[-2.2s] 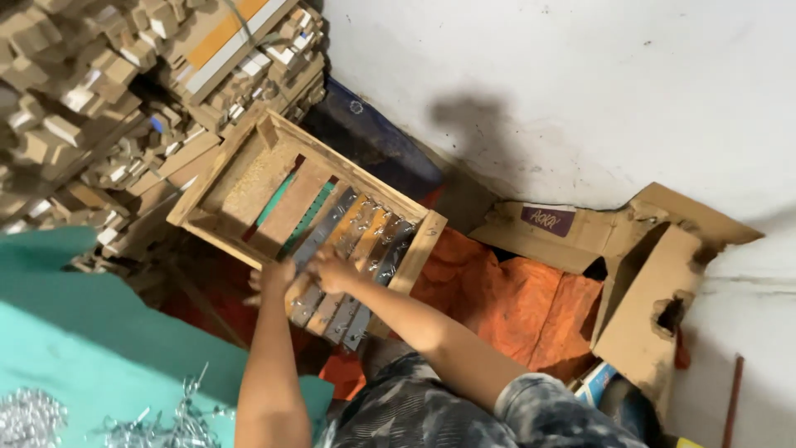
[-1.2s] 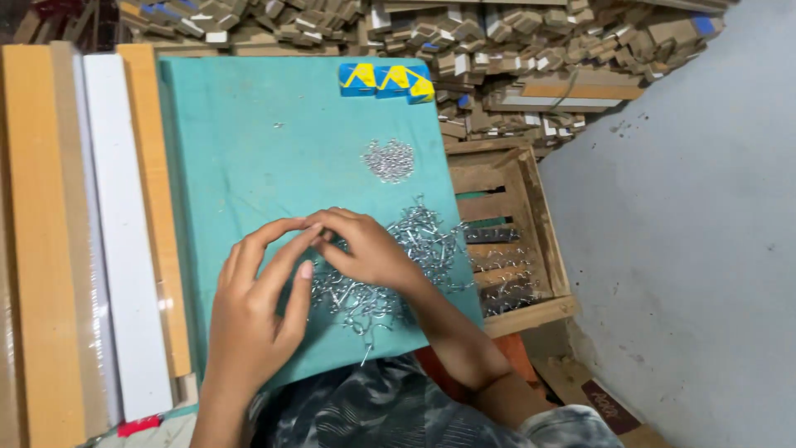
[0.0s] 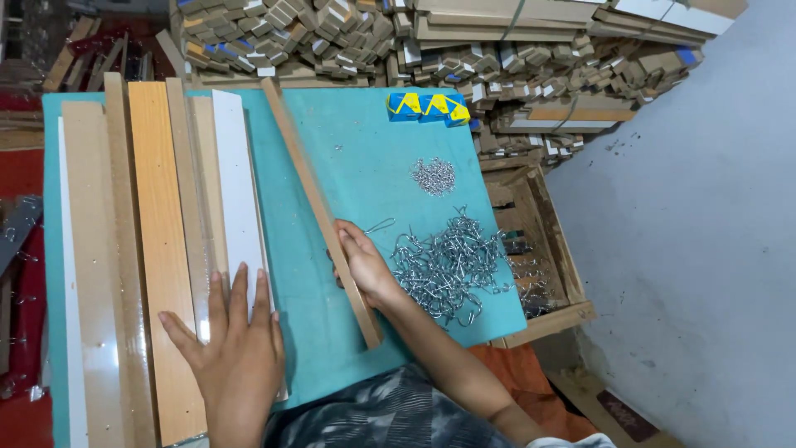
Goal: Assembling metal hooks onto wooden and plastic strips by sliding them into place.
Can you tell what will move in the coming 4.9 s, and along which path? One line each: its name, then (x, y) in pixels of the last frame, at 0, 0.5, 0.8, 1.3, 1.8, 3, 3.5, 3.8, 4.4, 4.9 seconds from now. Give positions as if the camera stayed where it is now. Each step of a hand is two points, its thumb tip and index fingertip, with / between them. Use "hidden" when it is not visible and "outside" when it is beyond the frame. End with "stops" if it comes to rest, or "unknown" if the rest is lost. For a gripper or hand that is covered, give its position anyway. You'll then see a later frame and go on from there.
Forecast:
orange wood-grain strip: (323, 215) (332, 196) (325, 209) (317, 223) (315, 213) (328, 213) stops
left hand: (270, 317)/(262, 272) (287, 323)/(259, 267) (264, 302)/(260, 257) (311, 298)/(293, 256) (346, 266)/(321, 227) (341, 265)/(331, 223) stops
right hand: (342, 232)/(331, 225) (340, 238)/(327, 216) (324, 248)/(322, 226) (308, 257)/(328, 246) (413, 187)/(412, 173) (322, 124)/(320, 118) (324, 129)/(325, 126) (322, 129)/(326, 130) (314, 144)/(324, 127) (318, 138)/(325, 136)

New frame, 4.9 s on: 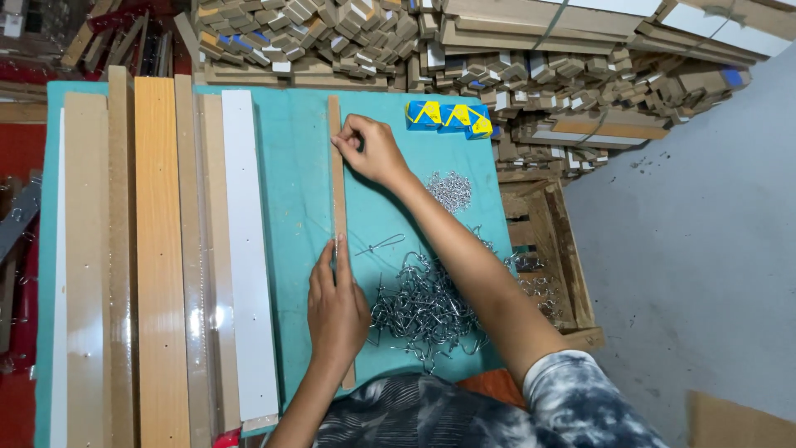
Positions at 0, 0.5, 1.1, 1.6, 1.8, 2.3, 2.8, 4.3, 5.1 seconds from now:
right hand: (334, 142)/(342, 141) (333, 146)/(326, 121) (333, 143)/(339, 141) (331, 140)/(338, 136) (330, 141)/(337, 141) (333, 145)/(333, 135) (338, 141)/(331, 131) (336, 137)/(331, 124) (338, 144)/(344, 137)

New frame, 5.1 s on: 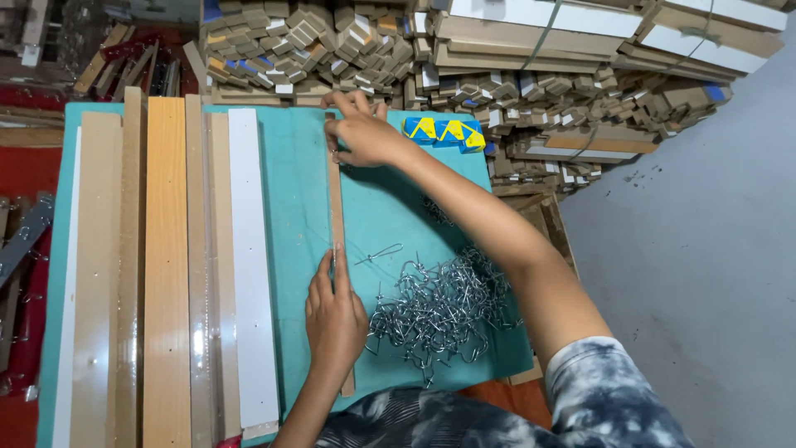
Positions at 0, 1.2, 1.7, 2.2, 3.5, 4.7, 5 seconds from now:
orange wood-grain strip: (340, 253) (338, 252) (337, 252) (337, 253) (338, 238) stops
left hand: (346, 293)/(339, 247) (346, 296)/(337, 247) (345, 296)/(336, 248) (346, 289)/(337, 247) (374, 353)/(328, 293) (360, 351)/(334, 296) (362, 356)/(331, 295)
right hand: (336, 158)/(341, 151) (329, 149)/(333, 135) (333, 164)/(337, 158) (344, 154)/(343, 160) (354, 314)/(352, 307) (346, 328)/(351, 321) (354, 330)/(340, 321)

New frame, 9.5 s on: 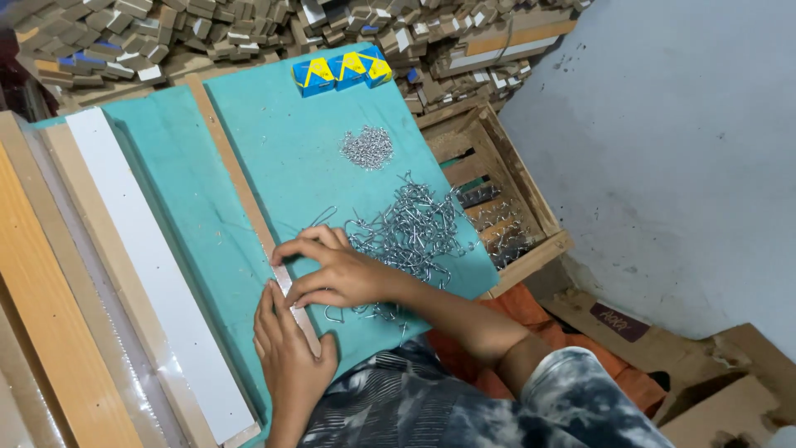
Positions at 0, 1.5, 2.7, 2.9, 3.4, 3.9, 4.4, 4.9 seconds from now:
orange wood-grain strip: (256, 219) (245, 225) stops
metal wire hook: hidden hidden (270, 195) (257, 208) (254, 209) (235, 215) stops
metal wire hook: hidden hidden hidden hidden hidden hidden (281, 200) (280, 273)
left hand: (324, 336)/(274, 285) (303, 335)/(262, 288) (312, 328)/(253, 294) stops
right hand: (295, 305)/(290, 305) (347, 228)/(345, 222) (275, 190)/(273, 179) (259, 207)/(255, 203) (252, 208)/(248, 208) (241, 212)/(250, 215) (288, 215)/(278, 198) (275, 277)/(266, 262)

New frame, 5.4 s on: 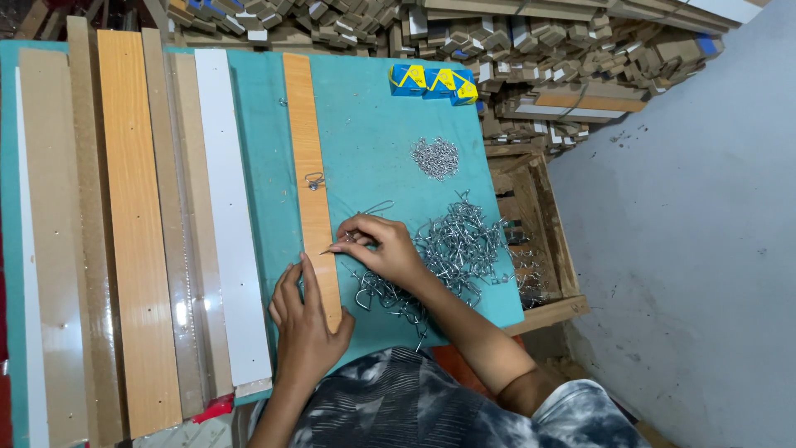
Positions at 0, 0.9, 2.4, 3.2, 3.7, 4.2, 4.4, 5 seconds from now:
metal wire hook: (338, 245) (320, 252) stops
metal wire hook: hidden hidden (400, 209) (347, 307) (346, 313) (328, 321) (321, 324) (326, 320)
left hand: (345, 310)/(304, 256) (345, 311)/(305, 258) (345, 310)/(301, 256) (345, 311)/(293, 254) (347, 316)/(294, 255) (351, 312)/(283, 259) (349, 311)/(280, 259) (339, 320)/(287, 260)
right hand: (332, 248)/(338, 238) (317, 252)/(327, 251) (407, 207)/(404, 196) (352, 307)/(342, 300) (350, 317)/(340, 311) (334, 319)/(342, 326) (334, 320)/(339, 323) (330, 324)/(334, 319)

